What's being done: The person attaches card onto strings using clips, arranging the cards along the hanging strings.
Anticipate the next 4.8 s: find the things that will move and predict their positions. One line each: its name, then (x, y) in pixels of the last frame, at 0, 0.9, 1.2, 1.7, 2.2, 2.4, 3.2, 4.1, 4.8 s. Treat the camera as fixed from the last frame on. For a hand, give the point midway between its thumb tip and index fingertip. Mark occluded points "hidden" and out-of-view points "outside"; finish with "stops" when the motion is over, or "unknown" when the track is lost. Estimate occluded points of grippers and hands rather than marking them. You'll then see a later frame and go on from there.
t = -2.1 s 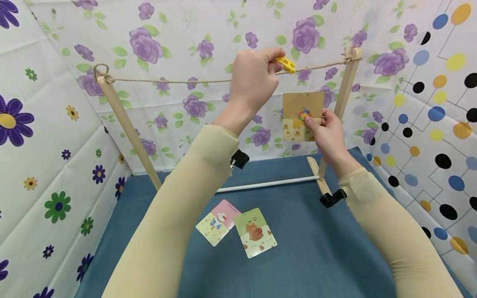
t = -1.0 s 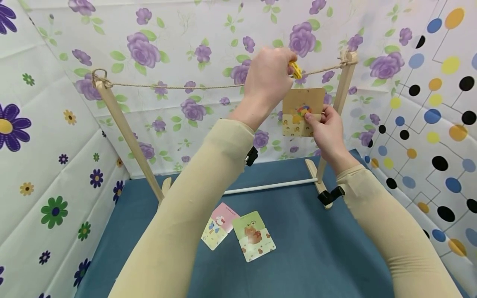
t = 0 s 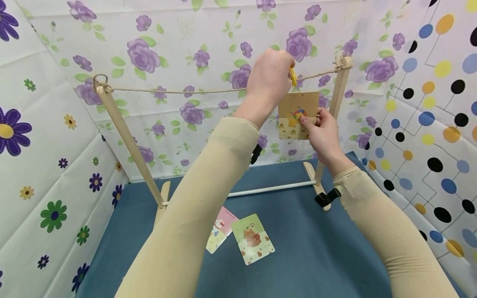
yellow clothespin: (293, 77) (295, 82) (296, 82) (296, 82) (296, 82) (296, 82) hidden (290, 84) (291, 90)
left hand: (285, 73) (284, 80) (286, 80) (287, 78) (287, 82) (288, 84) (294, 74) (291, 79) (287, 82)

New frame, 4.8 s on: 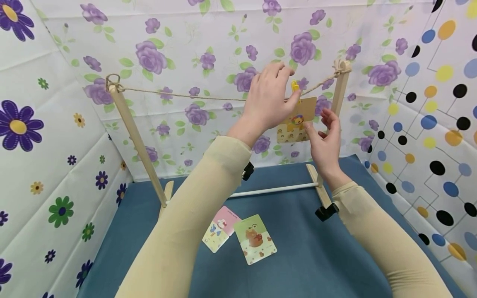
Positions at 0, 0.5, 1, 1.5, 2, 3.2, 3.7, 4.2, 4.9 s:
left hand: (292, 84) (287, 91) (277, 97) (275, 102) (270, 113) (242, 153) (226, 170) (210, 189) (193, 210)
right hand: (311, 117) (311, 122) (310, 128) (310, 133) (308, 140) (286, 168) (277, 178) (265, 196) (256, 215)

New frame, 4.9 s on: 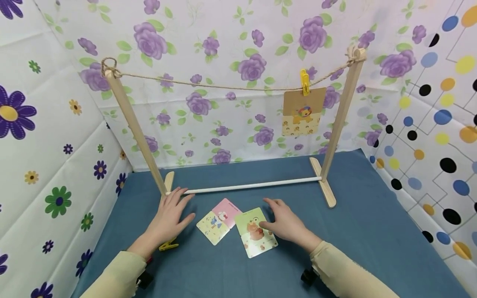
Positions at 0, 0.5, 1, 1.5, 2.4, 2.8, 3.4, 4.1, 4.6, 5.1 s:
yellow clothespin: (168, 246) (168, 246) (168, 246) (168, 246) (173, 237) (172, 237) (172, 235) stops
left hand: (193, 203) (186, 218) (181, 232) (178, 238) (178, 239) (178, 239) (176, 237) stops
right hand: (258, 209) (255, 216) (248, 221) (247, 225) (259, 221) stops

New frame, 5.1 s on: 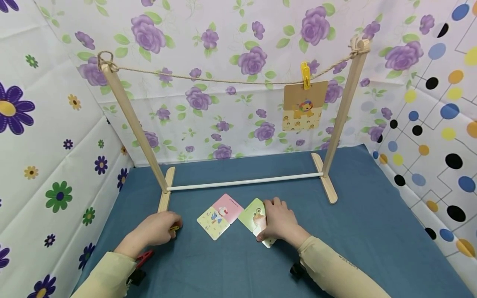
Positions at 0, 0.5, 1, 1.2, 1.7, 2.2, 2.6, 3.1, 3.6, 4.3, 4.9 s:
green bear card: (259, 223) (260, 223) (260, 222) (259, 222) (264, 223) (267, 223) (269, 223) (271, 224) (273, 224) (276, 224) (278, 221)
yellow clothespin: (174, 228) (176, 229) (176, 226) (177, 224) (180, 221) (183, 219) (184, 218) (186, 217) (189, 216) (192, 211) (195, 210)
left hand: (178, 230) (179, 230) (180, 227) (181, 226) (183, 220) (184, 219) (187, 218) (187, 216) (187, 215) (190, 211) (193, 209)
right hand: (257, 219) (257, 219) (257, 219) (257, 219) (262, 218) (267, 216) (269, 214) (270, 214) (273, 210) (276, 211) (278, 209)

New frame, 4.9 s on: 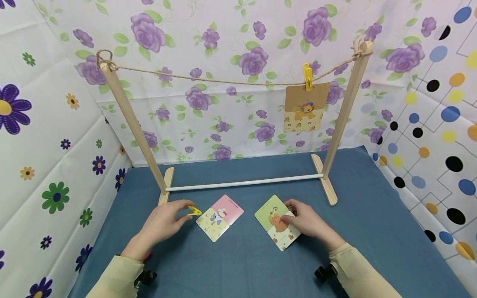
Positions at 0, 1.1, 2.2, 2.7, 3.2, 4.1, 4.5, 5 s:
green bear card: (278, 223) (277, 210) (272, 199) (270, 196) (268, 193) (265, 184) (265, 177) (264, 168)
yellow clothespin: (195, 211) (206, 206) (215, 198) (216, 193) (213, 185) (217, 172) (219, 160) (220, 149)
left hand: (192, 210) (204, 205) (212, 197) (211, 193) (209, 183) (211, 170) (212, 161) (213, 151)
right hand: (277, 211) (278, 202) (275, 195) (274, 194) (273, 191) (269, 182) (269, 175) (268, 166)

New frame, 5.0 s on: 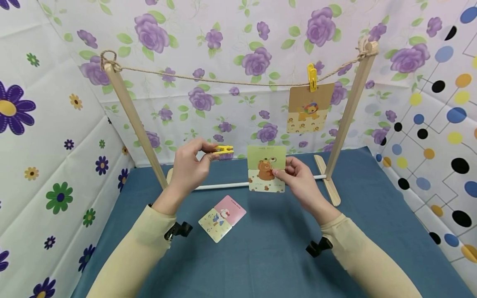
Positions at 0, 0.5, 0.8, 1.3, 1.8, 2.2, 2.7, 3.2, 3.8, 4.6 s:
green bear card: (267, 169) (265, 161) (265, 154) (262, 148) (259, 148) (258, 142) (259, 136) (257, 130) (252, 126) (249, 121)
yellow clothespin: (224, 150) (224, 140) (226, 130) (231, 119) (231, 112) (233, 107) (233, 96) (234, 88) (235, 77) (235, 79)
left hand: (216, 152) (217, 141) (219, 131) (223, 118) (224, 111) (225, 106) (225, 95) (226, 85) (227, 74) (228, 76)
right hand: (271, 166) (269, 159) (270, 153) (267, 147) (263, 147) (263, 142) (264, 135) (262, 131) (257, 126) (254, 121)

